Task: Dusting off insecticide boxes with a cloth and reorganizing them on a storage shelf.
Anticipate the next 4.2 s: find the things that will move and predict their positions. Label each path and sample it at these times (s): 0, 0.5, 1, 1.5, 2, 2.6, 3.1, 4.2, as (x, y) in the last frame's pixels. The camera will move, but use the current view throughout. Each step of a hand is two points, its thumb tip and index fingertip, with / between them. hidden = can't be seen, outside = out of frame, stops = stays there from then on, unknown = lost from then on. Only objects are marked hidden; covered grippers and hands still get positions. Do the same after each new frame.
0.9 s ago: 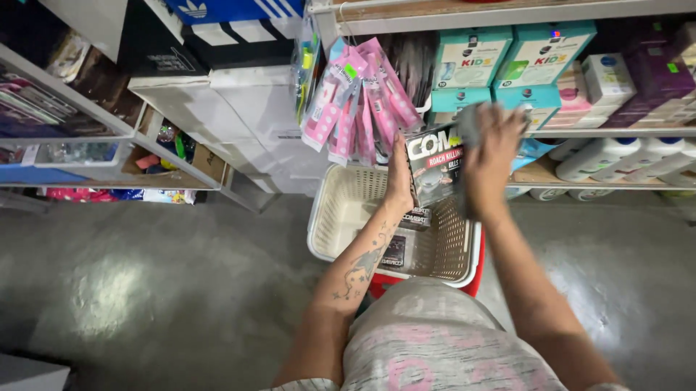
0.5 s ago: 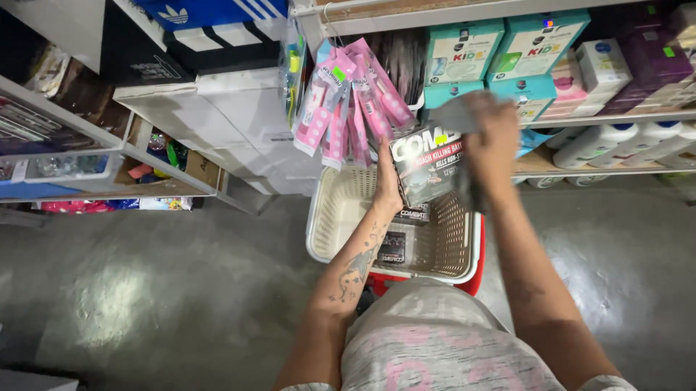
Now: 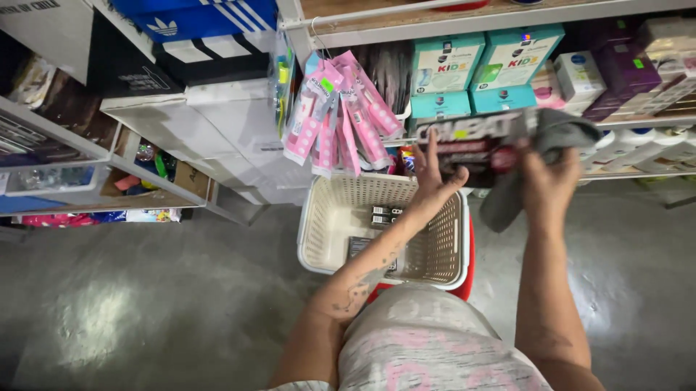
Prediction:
black Combat roach bait box: (478, 147) (439, 166) (427, 177) (434, 173) (421, 166) (446, 141) (429, 159) (428, 158)
gray dusting cloth: (544, 152) (487, 137) (447, 144) (461, 145) (449, 146) (493, 150) (437, 136) (451, 143)
left hand: (460, 167)/(426, 131) (403, 154)/(427, 152) (381, 152)/(428, 153) (406, 158)/(422, 159) (385, 145)/(411, 147) (449, 160)/(398, 124) (446, 174)/(433, 141) (397, 141)/(410, 144)
right hand: (523, 150)/(540, 141) (478, 142)/(478, 137) (451, 128)/(454, 101) (472, 116)/(461, 103) (444, 132)/(444, 105) (490, 143)/(521, 119) (451, 137)/(457, 103) (456, 139)/(459, 114)

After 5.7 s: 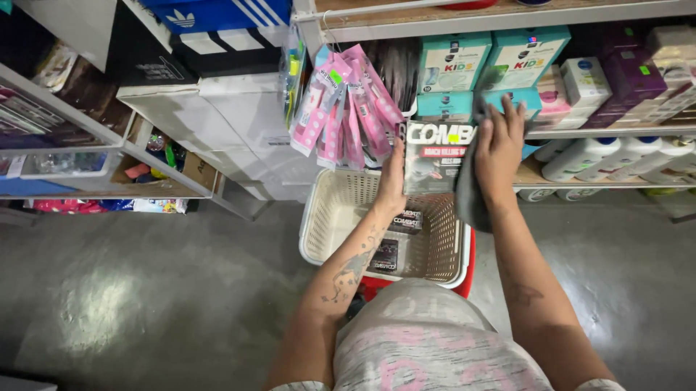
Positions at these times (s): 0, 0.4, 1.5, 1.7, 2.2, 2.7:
black Combat roach bait box: (439, 157) (432, 166) (432, 180) (445, 182) (468, 174) (448, 124)
gray dusting cloth: (472, 174) (467, 180) (446, 197) (425, 187) (415, 198) (426, 174)
left hand: (403, 137)/(418, 136) (418, 154)/(415, 162) (400, 157)/(420, 160) (402, 161)/(424, 164) (409, 148)/(433, 146) (421, 123)/(432, 107)
right hand: (478, 124)/(481, 104) (462, 126)/(461, 115) (452, 156)/(454, 127) (426, 151)/(431, 128) (419, 170)/(418, 134) (404, 196)/(453, 119)

